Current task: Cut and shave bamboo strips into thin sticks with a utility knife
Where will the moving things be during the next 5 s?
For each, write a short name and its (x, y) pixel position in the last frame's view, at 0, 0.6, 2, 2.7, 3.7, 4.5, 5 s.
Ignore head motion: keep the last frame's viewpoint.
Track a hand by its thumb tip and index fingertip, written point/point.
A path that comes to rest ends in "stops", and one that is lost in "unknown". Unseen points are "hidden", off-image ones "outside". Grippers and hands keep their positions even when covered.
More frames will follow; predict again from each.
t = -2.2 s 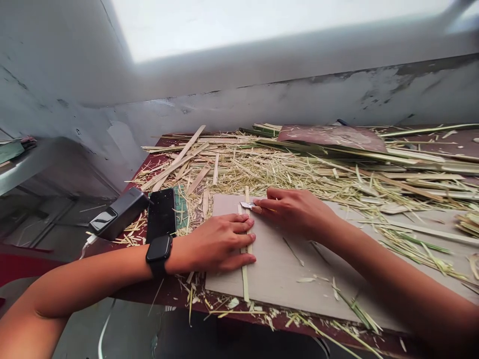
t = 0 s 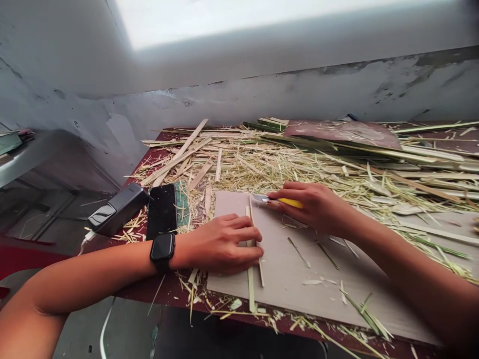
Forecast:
yellow utility knife: (287, 202) (287, 206) (276, 211) (275, 211) (289, 204) (281, 208) (278, 185)
left hand: (259, 260)/(255, 252) (260, 266)/(259, 252) (266, 272)/(262, 252) (265, 277)/(264, 240) (269, 291)/(265, 249) (267, 285)/(264, 247) (269, 275)/(263, 238)
right hand: (273, 203)/(265, 201) (273, 208)/(263, 205) (264, 208)/(266, 210) (266, 209)/(266, 211) (276, 204)/(269, 202) (266, 206)/(264, 208) (276, 188)/(281, 193)

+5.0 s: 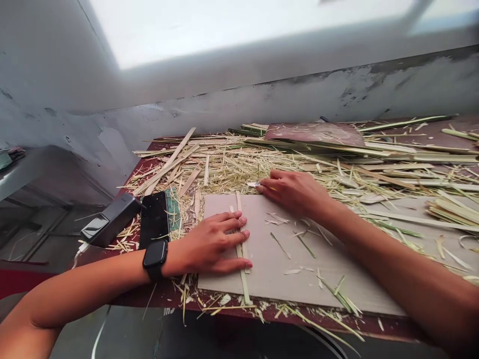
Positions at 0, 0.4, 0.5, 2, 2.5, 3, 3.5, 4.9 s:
yellow utility knife: (262, 186) (277, 195) (280, 195) (273, 212) (271, 216) (271, 206) (273, 218) (282, 194)
short pale bamboo strip: (242, 232) (244, 234) (244, 234) (248, 241) (248, 242) (248, 242) (248, 242) (246, 239)
left hand: (255, 270)/(249, 236) (250, 260)/(250, 235) (245, 252)/(250, 234) (253, 260)/(249, 244) (255, 262)/(249, 244) (254, 261)/(248, 243) (252, 265)/(248, 244) (245, 255)/(251, 245)
right hand: (260, 189)/(266, 193) (264, 194)/(260, 194) (266, 194)/(261, 194) (261, 212)/(252, 212) (259, 217)/(250, 217) (259, 206)/(251, 206) (261, 220)/(250, 219) (267, 195)/(262, 193)

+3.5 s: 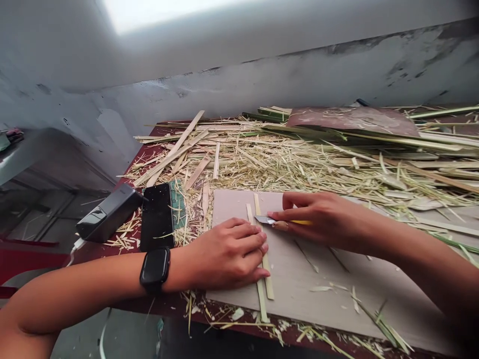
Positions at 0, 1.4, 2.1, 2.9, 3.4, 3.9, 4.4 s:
yellow utility knife: (296, 221) (309, 193) (309, 195) (307, 196) stops
long pale green bamboo strip: (257, 264) (256, 263) (260, 261) (261, 259) (262, 259) (252, 255) (254, 255)
short pale bamboo strip: (263, 247) (262, 244) (262, 266) (259, 256) (260, 258) (252, 258) (254, 259)
left hand: (268, 275)/(263, 248) (261, 263)/(267, 252) (266, 272)/(262, 271) (264, 272)/(265, 270) (266, 278)/(271, 273) (264, 279)/(277, 272) (265, 279)/(280, 273)
right hand: (280, 223)/(265, 219) (287, 193)/(279, 189) (288, 196)/(279, 193) stops

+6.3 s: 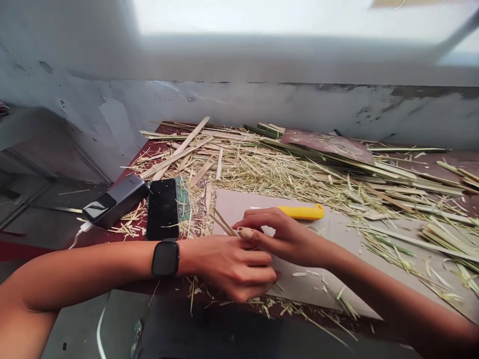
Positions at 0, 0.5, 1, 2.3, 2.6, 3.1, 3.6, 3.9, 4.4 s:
long pale green bamboo strip: (238, 237) (262, 252) (399, 227) (388, 270) (334, 255) (271, 230) (263, 231) (261, 228) (259, 226)
short pale bamboo strip: (237, 241) (257, 243) (394, 221) (376, 236) (316, 226) (269, 220) (262, 217) stops
left hand: (265, 278)/(257, 275) (258, 302)/(267, 309) (263, 302)/(288, 300) (263, 286)/(276, 282) (268, 284)/(284, 280) (273, 282)/(288, 281) (267, 271)/(284, 275) (264, 267)/(270, 266) (263, 265)/(267, 265)
right hand: (242, 232)/(243, 243) (250, 232)/(253, 250) (368, 226)/(373, 221) (350, 220)/(336, 213) (294, 196)/(279, 197) (255, 185)/(255, 188) (254, 188)/(256, 193) (252, 190)/(254, 198) (253, 191)/(254, 203)

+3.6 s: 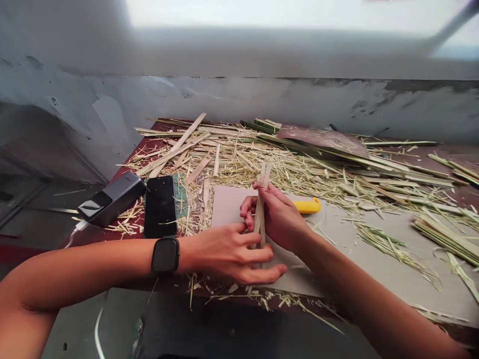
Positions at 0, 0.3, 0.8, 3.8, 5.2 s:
left hand: (266, 264)/(282, 268) (263, 261)/(268, 260) (262, 259)/(266, 259) (259, 260)/(262, 256) (258, 260)/(262, 255)
right hand: (251, 183)/(254, 188) (249, 185)/(252, 193) (251, 185)/(252, 197) unknown

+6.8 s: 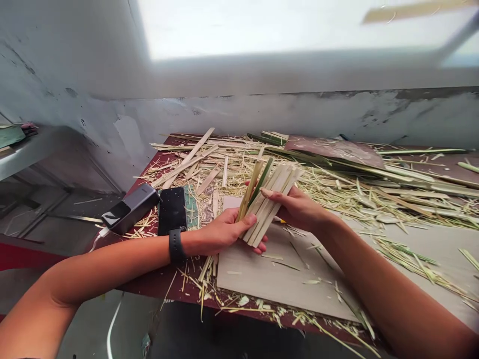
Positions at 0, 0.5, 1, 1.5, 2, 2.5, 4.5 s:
bundle of bamboo strips: (266, 201) (266, 199) (264, 198) (265, 197) (290, 194) (277, 205) (457, 211)
left hand: (264, 217)/(264, 224) (264, 210)/(264, 220) (258, 207)/(260, 216) (262, 209)/(259, 218) (280, 228)/(266, 234) (257, 213)/(247, 200) (258, 218)/(254, 205)
right hand: (263, 191)/(256, 195) (261, 200)/(258, 199) (260, 191)/(253, 185) (261, 184)/(259, 188) (281, 190)/(274, 200) (259, 211)/(255, 200) (383, 193)/(442, 209)

